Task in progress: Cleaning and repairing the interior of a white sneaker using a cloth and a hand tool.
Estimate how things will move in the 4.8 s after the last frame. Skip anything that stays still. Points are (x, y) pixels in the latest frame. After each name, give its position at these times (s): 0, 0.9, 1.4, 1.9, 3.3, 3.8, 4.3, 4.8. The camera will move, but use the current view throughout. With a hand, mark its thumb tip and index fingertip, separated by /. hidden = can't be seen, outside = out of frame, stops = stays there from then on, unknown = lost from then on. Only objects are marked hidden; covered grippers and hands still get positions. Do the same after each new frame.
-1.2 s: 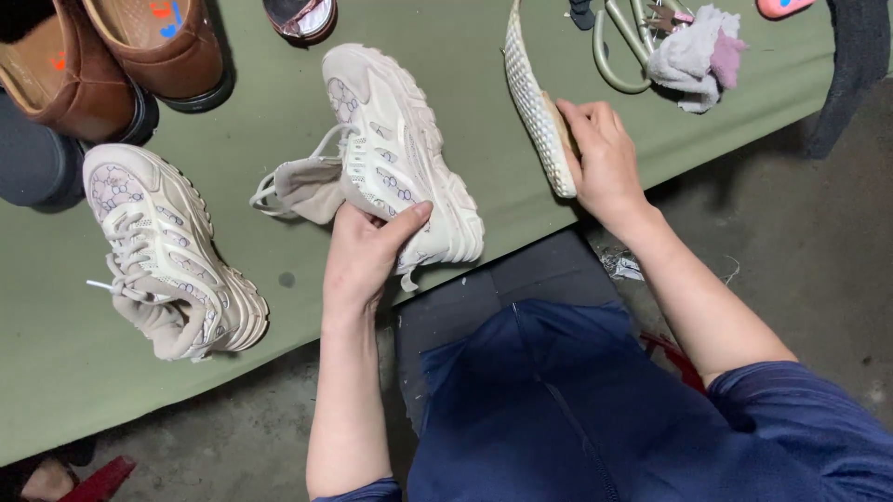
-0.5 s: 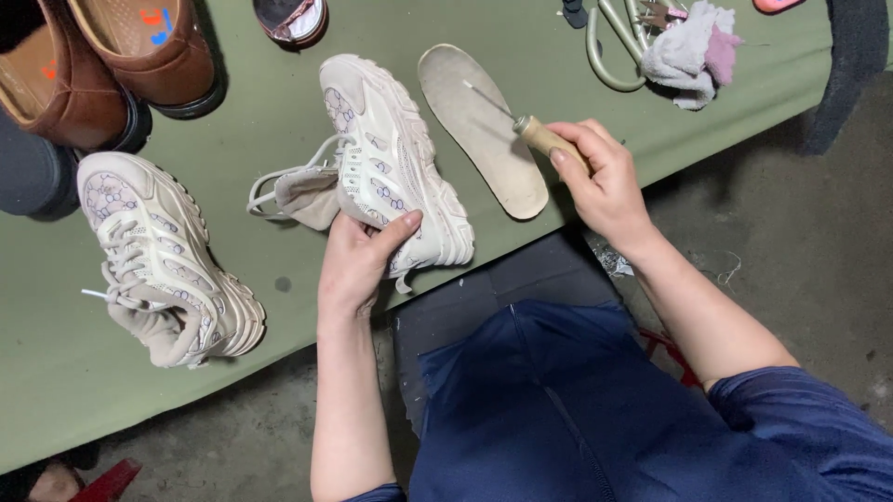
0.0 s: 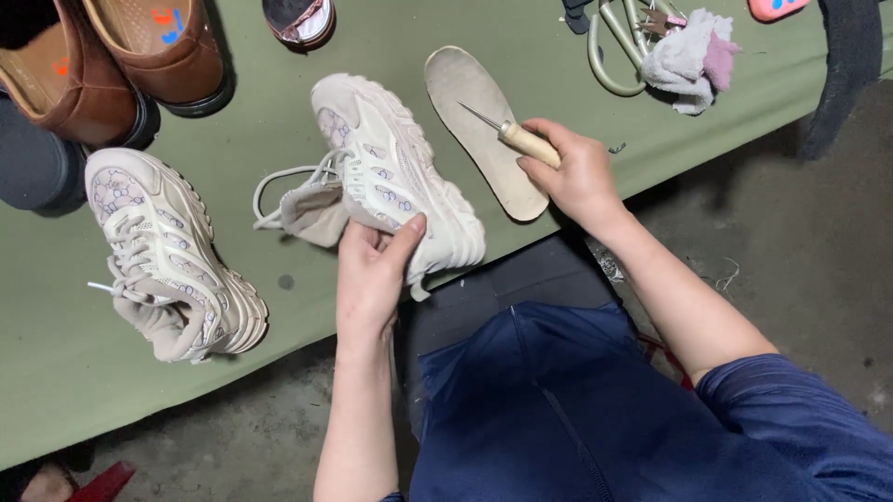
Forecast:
white patterned sneaker: (391, 181) (420, 142) (481, 167) (480, 162) (522, 159) (533, 177) stops
wooden-handled awl: (522, 139) (558, 116) (564, 60) (573, 112) (573, 163) (601, 191) (593, 200) (594, 192)
left hand: (419, 224)/(398, 201) (360, 176)/(331, 106) (448, 263)/(422, 213) (471, 184)/(448, 125) (519, 199)/(523, 191) (539, 225)/(550, 218) (519, 224)/(528, 222) (515, 226)/(525, 218)
right hand: (521, 160)/(526, 124) (531, 166)/(547, 116) (541, 108)/(559, 58) (575, 134)/(574, 96) (575, 173)/(565, 144) (604, 197)/(595, 175) (604, 209)/(595, 187) (604, 202)/(598, 178)

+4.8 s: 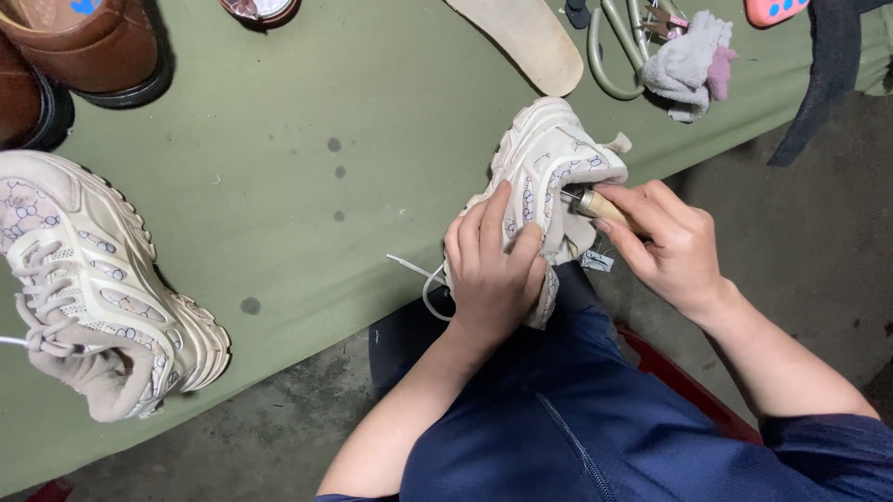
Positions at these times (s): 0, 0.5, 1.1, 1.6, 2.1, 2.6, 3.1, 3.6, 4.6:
white patterned sneaker: (536, 198) (532, 198) (533, 195) (528, 192) (515, 185) (501, 179) (499, 197) (485, 188) (448, 160)
wooden-handled awl: (594, 205) (592, 204) (589, 205) (573, 201) (546, 189) (530, 173) (535, 164) (540, 162) (653, 107)
left hand: (515, 244)/(527, 237) (514, 245)/(524, 237) (522, 237)/(532, 231) (520, 235)/(528, 225) (512, 224)/(508, 203) (499, 214)/(493, 191) (489, 217)/(451, 174) (448, 204)/(443, 155) (404, 160)/(391, 180)
right hand: (604, 215)/(599, 191) (603, 216)/(598, 190) (589, 211)/(588, 186) (573, 209)/(573, 184) (554, 199)/(550, 179) (543, 180)/(534, 162) (537, 176)/(530, 151) (544, 175)/(538, 148) (640, 123)/(637, 75)

